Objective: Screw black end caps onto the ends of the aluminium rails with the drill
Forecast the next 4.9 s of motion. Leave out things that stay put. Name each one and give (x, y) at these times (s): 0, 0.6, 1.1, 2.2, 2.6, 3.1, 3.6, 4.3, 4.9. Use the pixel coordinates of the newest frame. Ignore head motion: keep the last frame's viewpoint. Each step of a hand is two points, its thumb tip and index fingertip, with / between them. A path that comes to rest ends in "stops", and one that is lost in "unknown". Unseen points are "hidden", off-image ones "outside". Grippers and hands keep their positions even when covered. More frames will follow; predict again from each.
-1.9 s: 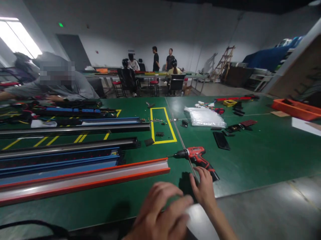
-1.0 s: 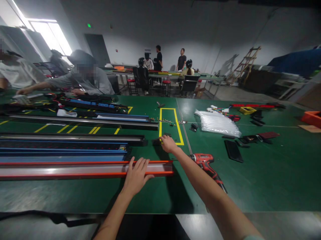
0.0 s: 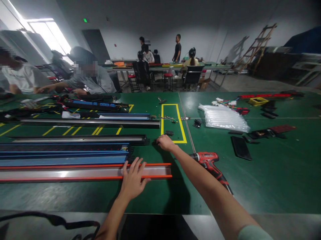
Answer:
black end cap: (156, 143) (172, 150) (183, 168) (172, 173) (172, 172) (173, 175) (175, 178) (174, 170) (174, 174)
orange-edged aluminium rail: (85, 173) (93, 172) (94, 175) (82, 181) stops
right hand: (159, 145)/(157, 145) (174, 155)/(173, 155) (186, 175)/(185, 175) (177, 177)/(176, 178) (173, 174)/(177, 182) (175, 179)/(179, 186) (180, 180)/(181, 187) (180, 175)/(179, 178) (179, 178)/(176, 180)

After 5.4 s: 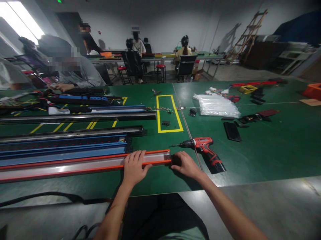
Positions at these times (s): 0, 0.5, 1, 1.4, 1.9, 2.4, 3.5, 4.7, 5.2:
black end cap: (175, 160) (174, 158) (174, 161) (172, 157) (172, 156) (167, 155) (166, 152) (161, 156) (161, 156)
orange-edged aluminium rail: (86, 165) (87, 166) (86, 166) (84, 167) (88, 167) (95, 163) (95, 161) (90, 158) (88, 161)
left hand: (151, 163)/(146, 151) (150, 163)/(145, 152) (151, 163)/(145, 151) (151, 163)/(145, 151) (150, 163)/(145, 151) (152, 163)/(152, 149) (162, 161)/(163, 152) (165, 163)/(161, 146) (162, 163)/(162, 158)
right hand: (173, 167)/(173, 158) (171, 167)/(170, 154) (172, 167)/(174, 162) (170, 165)/(172, 160) (169, 165)/(168, 154) (166, 164)/(166, 153) (168, 154)/(165, 144) (167, 127)/(167, 129) (162, 155)/(164, 161)

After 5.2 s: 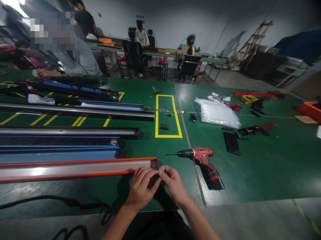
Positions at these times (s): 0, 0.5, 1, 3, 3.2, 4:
red cordless drill: (203, 158) (203, 158) (203, 158) (212, 192) (213, 195) (214, 202)
small black screw: (160, 171) (163, 188) hidden hidden (154, 191) (168, 183)
left hand: (157, 177)/(159, 172) (160, 192)/(163, 188) (150, 197)/(152, 196) (159, 192)/(157, 190) (160, 190)/(158, 188) (166, 182)/(169, 182)
right hand: (159, 169)/(161, 175) (163, 186)/(165, 190) (186, 178)/(187, 175) (214, 202)/(209, 198) (214, 207)/(210, 202) (217, 209)/(208, 209)

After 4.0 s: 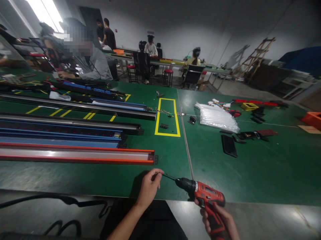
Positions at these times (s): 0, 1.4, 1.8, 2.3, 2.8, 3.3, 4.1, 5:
orange-edged aluminium rail: (77, 155) (77, 155) (77, 155) (77, 155) (77, 155) (77, 155) (77, 155) (97, 153)
red cordless drill: (207, 197) (208, 197) (208, 197) (208, 196) (208, 195) (207, 195) (205, 184) (202, 175)
small black screw: (162, 174) (165, 176) (165, 176) (166, 177) (167, 177) (163, 175) (162, 169) (163, 163)
left hand: (161, 172)/(163, 173) (165, 172)/(162, 174) (166, 172)/(163, 174) (166, 173)/(163, 175) (167, 173)/(164, 174) (162, 172)/(161, 171) (150, 167)/(155, 152) (152, 164)/(157, 155)
right hand: (208, 203)/(200, 203) (205, 203)/(200, 208) (206, 204)/(201, 208) (206, 202)/(200, 207) (205, 201)/(200, 207) (205, 201)/(201, 207) (206, 197)/(200, 198) (204, 189)/(199, 187)

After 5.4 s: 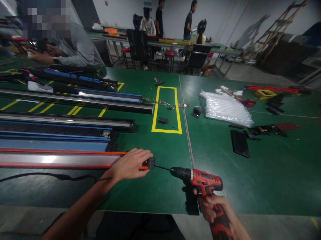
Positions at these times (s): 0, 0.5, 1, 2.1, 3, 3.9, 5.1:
orange-edged aluminium rail: (75, 160) (78, 159) (79, 159) (78, 160) (76, 160) (56, 163) (52, 164)
red cordless drill: (205, 185) (202, 183) (200, 182) (199, 181) (197, 174) hidden (197, 172)
right hand: (207, 200)/(200, 195) (204, 197)/(198, 193) (203, 197)/(195, 193) (202, 197)/(192, 191) (200, 185)/(191, 185) unknown

